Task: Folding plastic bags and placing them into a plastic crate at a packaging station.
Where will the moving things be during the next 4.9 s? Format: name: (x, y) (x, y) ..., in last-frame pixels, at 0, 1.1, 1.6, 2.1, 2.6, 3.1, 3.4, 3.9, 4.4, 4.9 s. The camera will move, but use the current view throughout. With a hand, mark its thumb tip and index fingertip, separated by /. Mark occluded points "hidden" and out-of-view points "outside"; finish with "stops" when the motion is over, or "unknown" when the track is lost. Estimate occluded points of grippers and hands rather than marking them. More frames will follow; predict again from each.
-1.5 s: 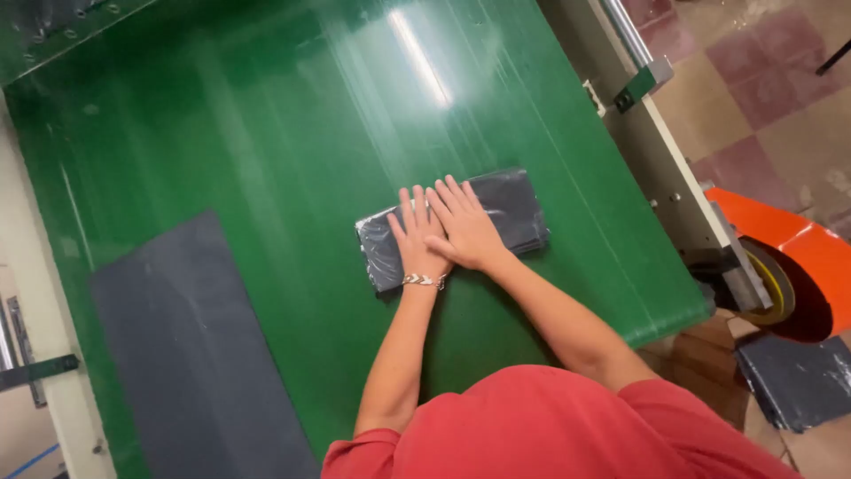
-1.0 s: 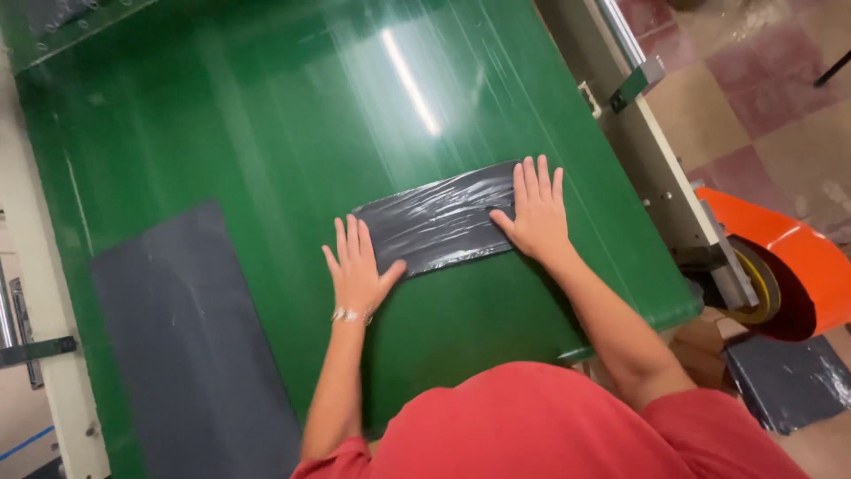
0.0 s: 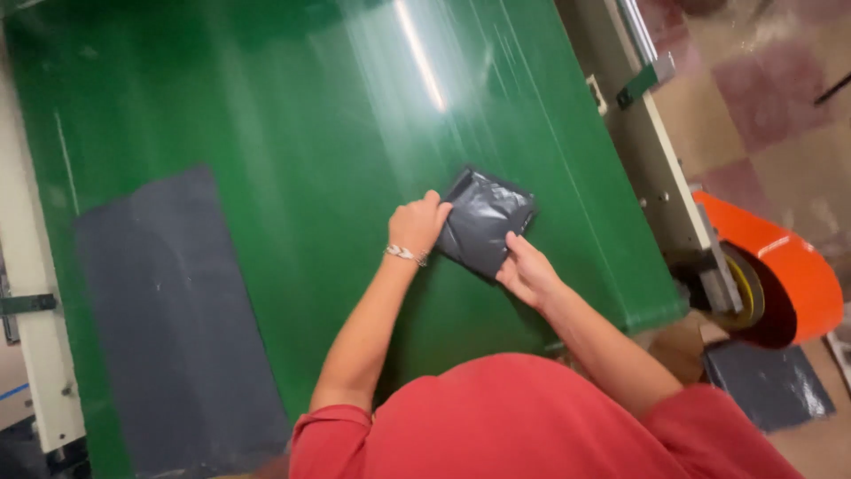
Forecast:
black plastic bag: (175, 326) (105, 355) (130, 295) (167, 259) (145, 264) (135, 304) (139, 307) (132, 310) (174, 346) (207, 310)
left hand: (451, 206)/(431, 211) (145, 473)/(134, 461) (23, 295)/(35, 288) (81, 240)/(53, 234) (92, 254)/(137, 246) (72, 300)/(78, 290) (152, 291)/(127, 266) (112, 361)/(97, 339) (148, 331)/(170, 350) (171, 298)/(159, 296)
right hand: (506, 233)/(493, 226) (245, 446)/(213, 448) (208, 266)/(209, 271) (182, 189)/(188, 147) (153, 199)/(137, 170) (201, 314)/(181, 315) (86, 312)/(81, 283) (171, 299)/(159, 255) (206, 388)/(176, 379) (205, 315)/(211, 319)

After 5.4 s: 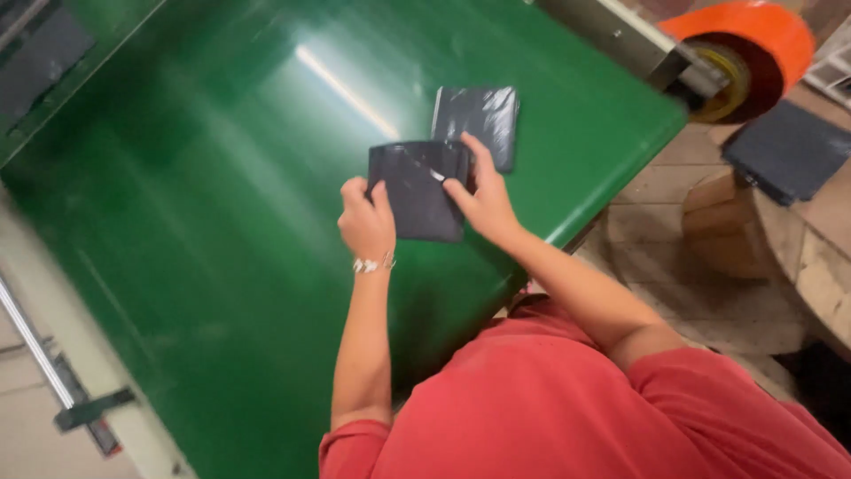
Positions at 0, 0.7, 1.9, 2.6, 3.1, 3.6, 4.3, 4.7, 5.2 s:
black plastic bag: (418, 190) (469, 136) outside outside outside outside hidden hidden hidden
left hand: (378, 183)/(364, 186) (449, 116)/(425, 117) (764, 184)/(765, 176) (749, 227)/(736, 224) (742, 238)/(732, 230) (702, 254)/(697, 253) (431, 384)/(429, 381) (445, 358)/(443, 356) (476, 312)/(472, 312)
right hand: (449, 183)/(465, 132) (493, 125)/(507, 94) outside outside outside unknown

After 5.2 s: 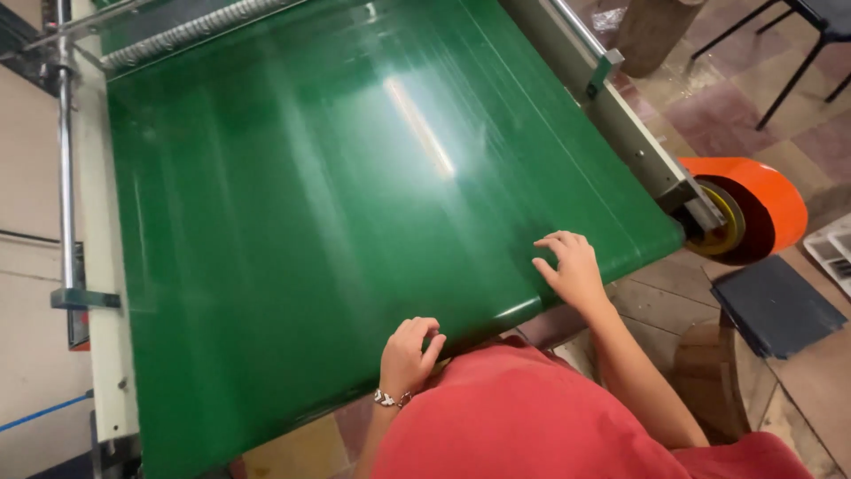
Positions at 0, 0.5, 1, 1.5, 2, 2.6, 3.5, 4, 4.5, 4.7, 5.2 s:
black plastic bag: outside outside outside outside (471, 182) (486, 192) (456, 161) (455, 178) (450, 195) (450, 191) (466, 207)
left hand: (440, 335)/(436, 333) (459, 337)/(451, 332) (460, 350)/(452, 340) (478, 340)/(477, 296) (495, 336)/(481, 304) (442, 307)/(442, 303) (448, 190)/(439, 175) (421, 198)/(404, 177) (382, 182)/(427, 181) (363, 201)/(410, 192) (437, 215)/(426, 195)
right hand: (537, 260)/(537, 247) (544, 266)/(548, 252) (550, 252)/(560, 234) (562, 238)/(600, 222) (577, 248)/(595, 248) (585, 278)/(579, 235) (436, 175)/(430, 156) (473, 144)/(478, 117) (472, 149)/(473, 138) (504, 198)/(500, 194) (463, 214)/(459, 190)

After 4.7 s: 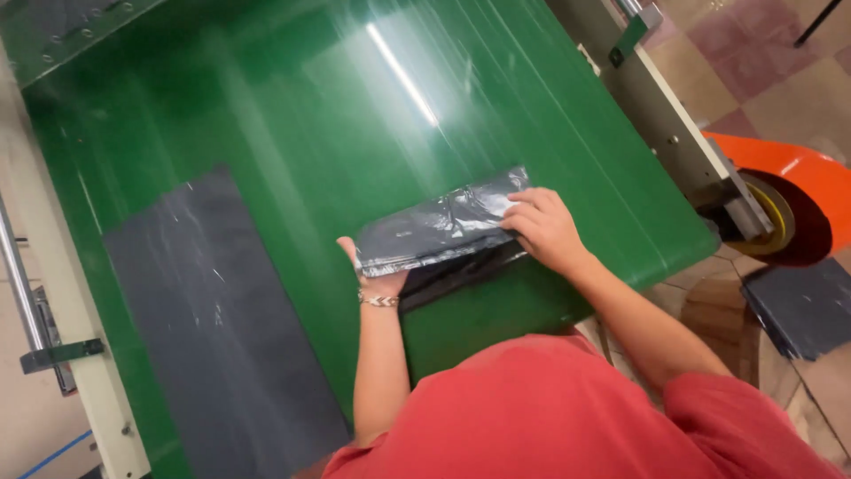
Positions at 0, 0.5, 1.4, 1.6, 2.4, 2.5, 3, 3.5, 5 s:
black plastic bag: (445, 233) (464, 245) (477, 256) (493, 255) (507, 236) stops
black plastic bag: (223, 333) (223, 333) (223, 333) (223, 333) (223, 333) (223, 333) (216, 331) (217, 272) (213, 287)
left hand: (345, 235)/(399, 214) (433, 243)/(417, 223) (459, 313)/(444, 309) (458, 233)/(468, 263) (458, 370)/(412, 329) (414, 417)/(369, 382) outside/(217, 474) (68, 310)/(64, 310) (165, 295)/(135, 280)
right hand: (510, 226)/(505, 223) (462, 252)/(456, 222) (467, 314)/(450, 291) (504, 294)/(490, 285) (477, 348)/(460, 336) (434, 391)/(403, 384) (315, 460)/(280, 447) (218, 252)/(218, 244) (169, 317)/(154, 288)

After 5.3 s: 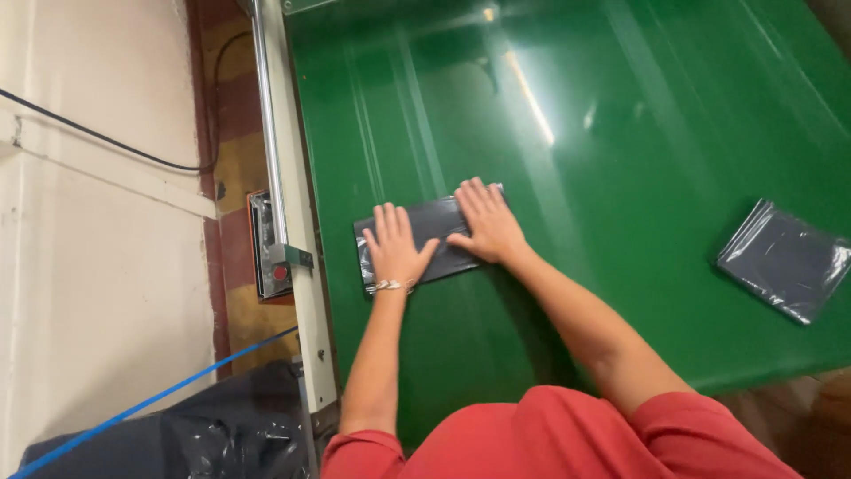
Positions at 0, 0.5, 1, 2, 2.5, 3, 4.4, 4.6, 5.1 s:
black plastic bag: (432, 239) (446, 247) (465, 279) (783, 267) (782, 251) outside outside outside outside
left hand: (439, 247)/(403, 213) (408, 302)/(397, 303) (410, 264)/(424, 280) (742, 243)/(722, 235) (754, 231)/(734, 219) (842, 255)/(843, 240) outside outside outside
right hand: (443, 243)/(457, 194) (434, 309)/(414, 269) (494, 307)/(482, 304) (834, 297)/outside (826, 273)/outside outside outside outside outside

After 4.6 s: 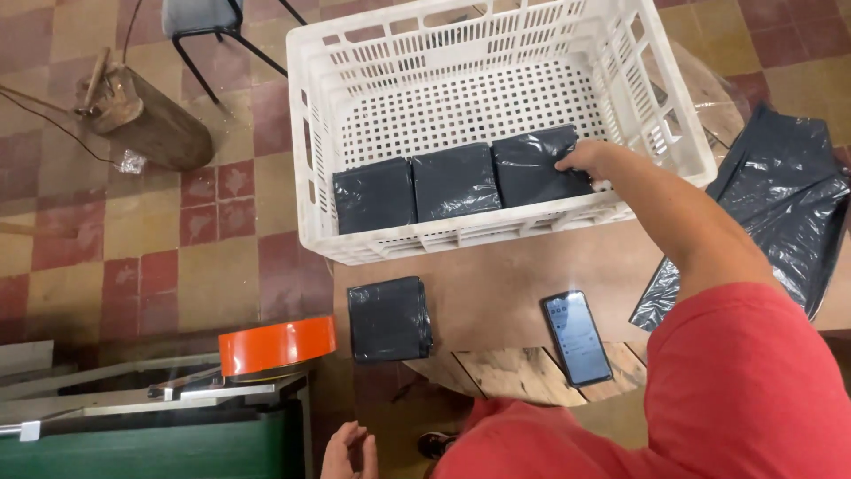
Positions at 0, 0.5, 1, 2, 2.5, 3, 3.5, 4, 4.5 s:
black plastic bag: (541, 166) (546, 168) (437, 189) hidden hidden hidden hidden hidden hidden
left hand: (372, 435)/(358, 422) (380, 453)/(365, 435) outside outside outside outside outside outside outside
right hand: (553, 165)/(562, 164) (542, 194)/(533, 171) (436, 195)/(434, 190) outside outside outside outside outside outside

